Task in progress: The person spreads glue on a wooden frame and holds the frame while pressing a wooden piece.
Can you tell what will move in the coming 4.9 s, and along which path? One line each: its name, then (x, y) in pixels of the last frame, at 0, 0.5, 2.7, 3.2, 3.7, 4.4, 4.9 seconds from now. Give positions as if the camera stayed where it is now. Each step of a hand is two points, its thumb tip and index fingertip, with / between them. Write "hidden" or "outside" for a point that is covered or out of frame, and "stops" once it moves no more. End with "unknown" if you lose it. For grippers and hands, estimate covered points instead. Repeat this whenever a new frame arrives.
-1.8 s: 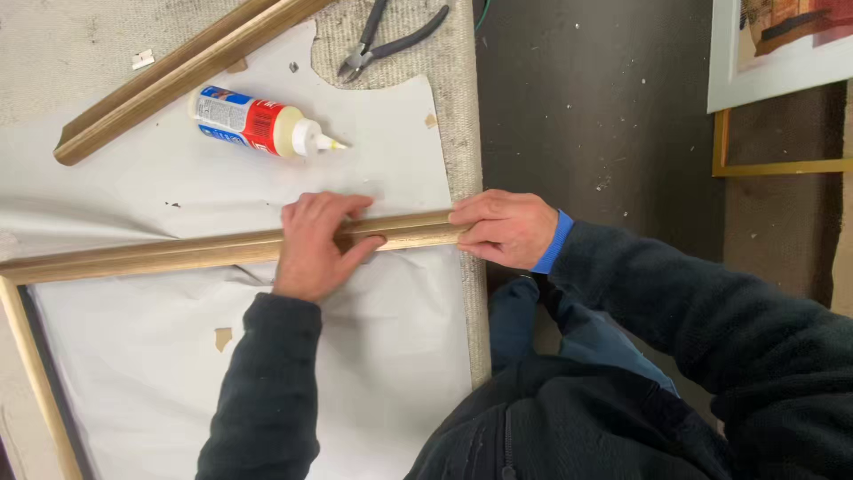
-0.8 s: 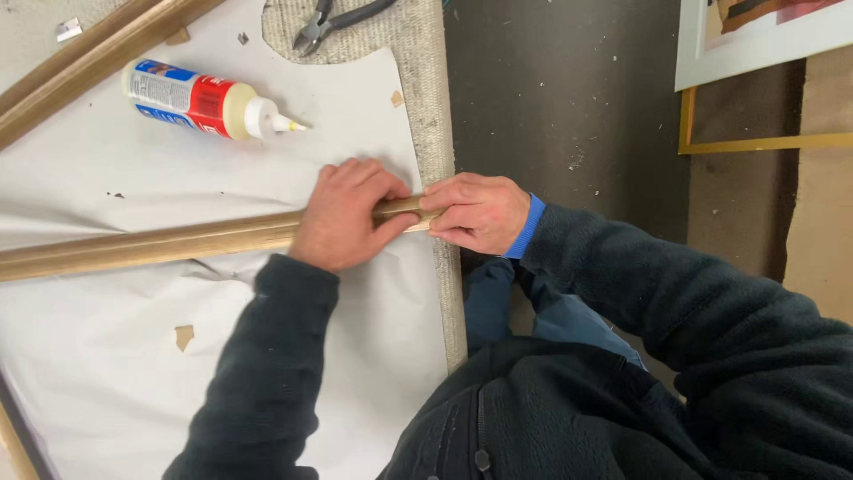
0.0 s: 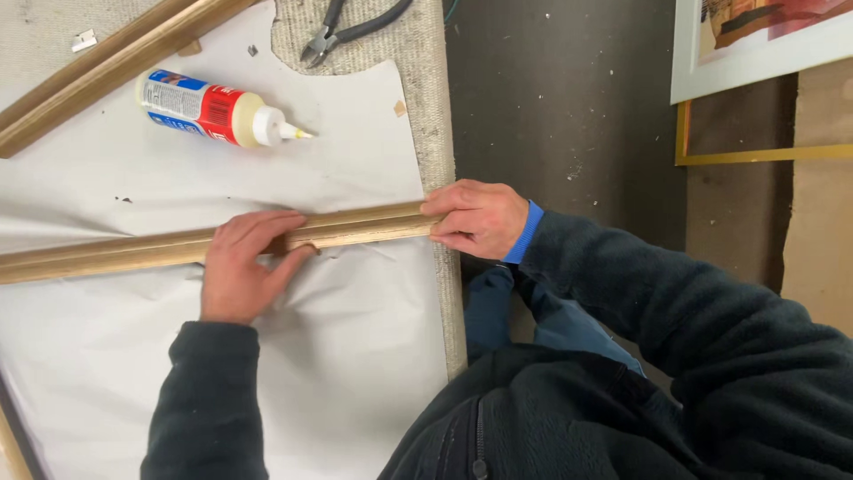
gold three-sided wooden picture frame: (180, 248) (189, 242) (147, 266) (100, 260) (53, 254) (127, 268) (141, 275)
left hand: (312, 249)/(305, 221) (390, 238)/(390, 206) (396, 247)/(386, 184) unknown

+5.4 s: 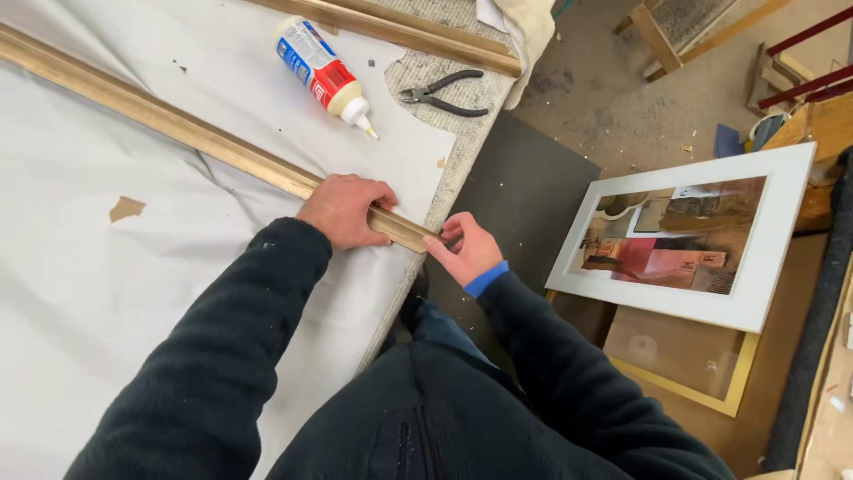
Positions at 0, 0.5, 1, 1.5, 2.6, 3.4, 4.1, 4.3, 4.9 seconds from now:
gold three-sided wooden picture frame: (187, 129) (180, 126) (186, 128) (221, 143) (264, 165) (275, 176) (272, 177) (264, 181) (186, 131)
left hand: (386, 242)/(389, 206) (385, 239)/(387, 205) (331, 207)/(315, 210) (359, 221)/(361, 239) (428, 253)/(433, 271) (407, 251)/(410, 266) (427, 244)/(411, 270) (433, 240)/(376, 249) (413, 224)/(384, 241)
right hand: (428, 241)/(447, 230) (413, 254)/(409, 246) (412, 252)/(413, 246) (415, 257)/(408, 225) (415, 256)/(400, 228) (418, 255)/(402, 227) (379, 221)/(401, 211) (358, 212)/(350, 199) (357, 207)/(337, 216)

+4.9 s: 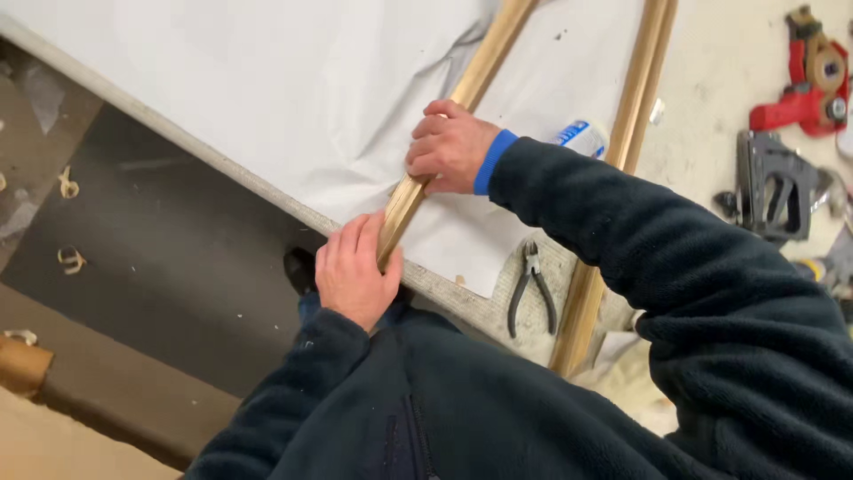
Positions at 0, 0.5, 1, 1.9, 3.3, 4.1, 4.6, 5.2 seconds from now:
gold three-sided wooden picture frame: (507, 27) (520, 8) (524, 10) (521, 13) (510, 13) outside (502, 9) (497, 14)
left hand: (400, 250)/(384, 215) (413, 223)/(402, 195) (405, 257)/(397, 220) (383, 229)/(375, 235) (371, 261)/(364, 244) (373, 253)/(368, 238) (381, 239)/(375, 234) (377, 245)/(372, 242)

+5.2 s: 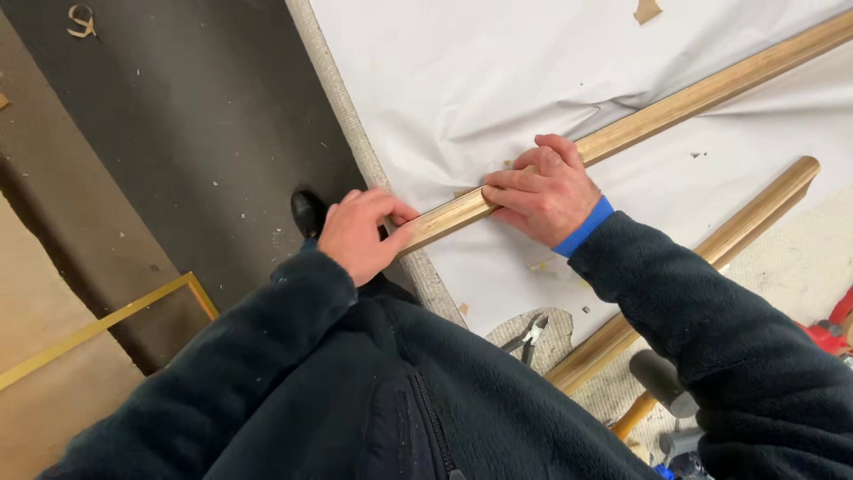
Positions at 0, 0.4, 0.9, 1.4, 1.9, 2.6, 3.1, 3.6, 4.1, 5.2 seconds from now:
gold three-sided wooden picture frame: (686, 103) (691, 99) (692, 99) (685, 101) (691, 100) (690, 102) (692, 105) (700, 99) (709, 100) (712, 102)
left hand: (413, 228)/(410, 221) (413, 227)/(406, 223) (422, 223)/(408, 221) (411, 230)/(406, 224) (414, 227)/(402, 225) (417, 226)/(406, 224) (424, 225)/(408, 224) (443, 237)/(447, 203) (448, 231)/(458, 207) (489, 212)/(512, 184)
right hand: (485, 208)/(486, 191) (486, 208)/(487, 189) (484, 210)/(487, 191) (484, 208)/(485, 190) (483, 209)/(484, 191) (485, 210)/(485, 192) (484, 210)/(485, 192) (484, 210)/(487, 191) (508, 204)/(511, 180) (521, 200)/(529, 162)

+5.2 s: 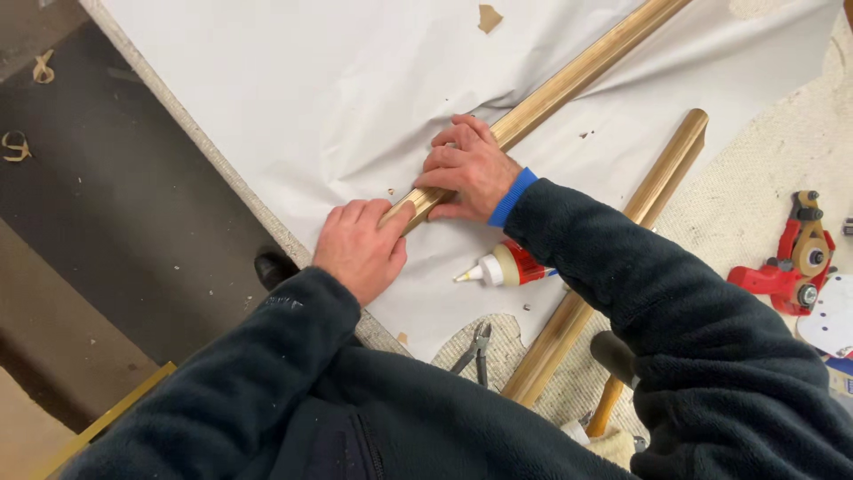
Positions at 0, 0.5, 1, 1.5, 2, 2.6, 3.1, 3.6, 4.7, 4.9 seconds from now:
gold three-sided wooden picture frame: (560, 88) (562, 88) (564, 84) (563, 85) (563, 86) (561, 86) (559, 85) (552, 89) (532, 93) (533, 93)
left hand: (399, 238)/(409, 207) (405, 232)/(409, 207) (406, 235)/(412, 207) (400, 237)/(405, 215) (412, 233)/(424, 203) (369, 260)/(392, 226) (351, 287)/(357, 251) (297, 324)/(298, 291) (306, 297)/(288, 291) (321, 274)/(312, 271)
right hand: (421, 220)/(420, 182) (422, 217)/(418, 182) (422, 214)/(410, 189) (428, 216)/(408, 178) (430, 216)/(400, 164) (431, 214)/(399, 165) (432, 216)/(400, 168) (428, 217)/(401, 175) (423, 215)/(400, 193) (422, 215)/(401, 194)

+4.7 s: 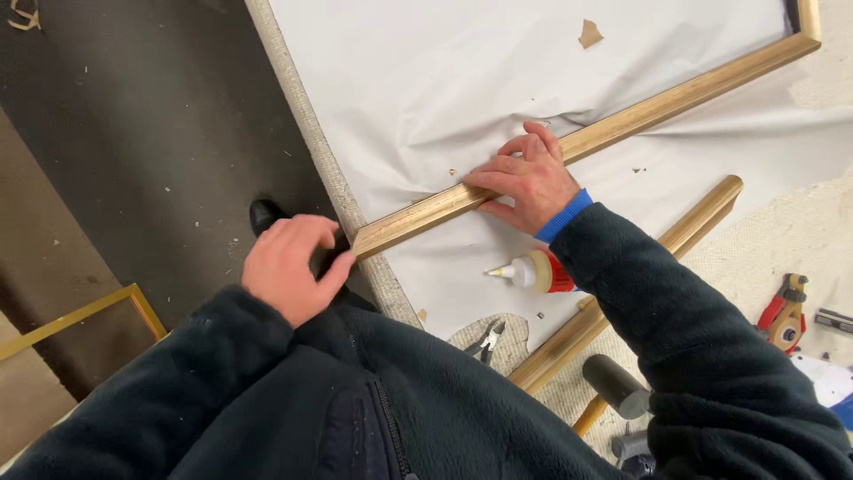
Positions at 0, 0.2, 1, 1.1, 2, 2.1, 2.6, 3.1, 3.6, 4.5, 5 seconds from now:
left hand: (353, 252)/(336, 241) (371, 233)/(363, 229) (355, 237)/(359, 226) (371, 241)/(369, 212) (386, 247)/(390, 225) (390, 247)/(391, 217) (399, 241)/(405, 214) (425, 235)/(431, 204) (440, 228)/(455, 197) (448, 219)/(457, 194) (451, 216)/(462, 191)
right hand: (478, 203)/(467, 176) (478, 204)/(468, 177) (477, 202)/(468, 176) (477, 202)/(469, 176) (443, 218)/(437, 188) (441, 216)/(438, 188) (441, 219)/(439, 187) (461, 211)/(466, 180) (467, 205)/(466, 177) (469, 204)/(469, 179) (474, 201)/(475, 170)

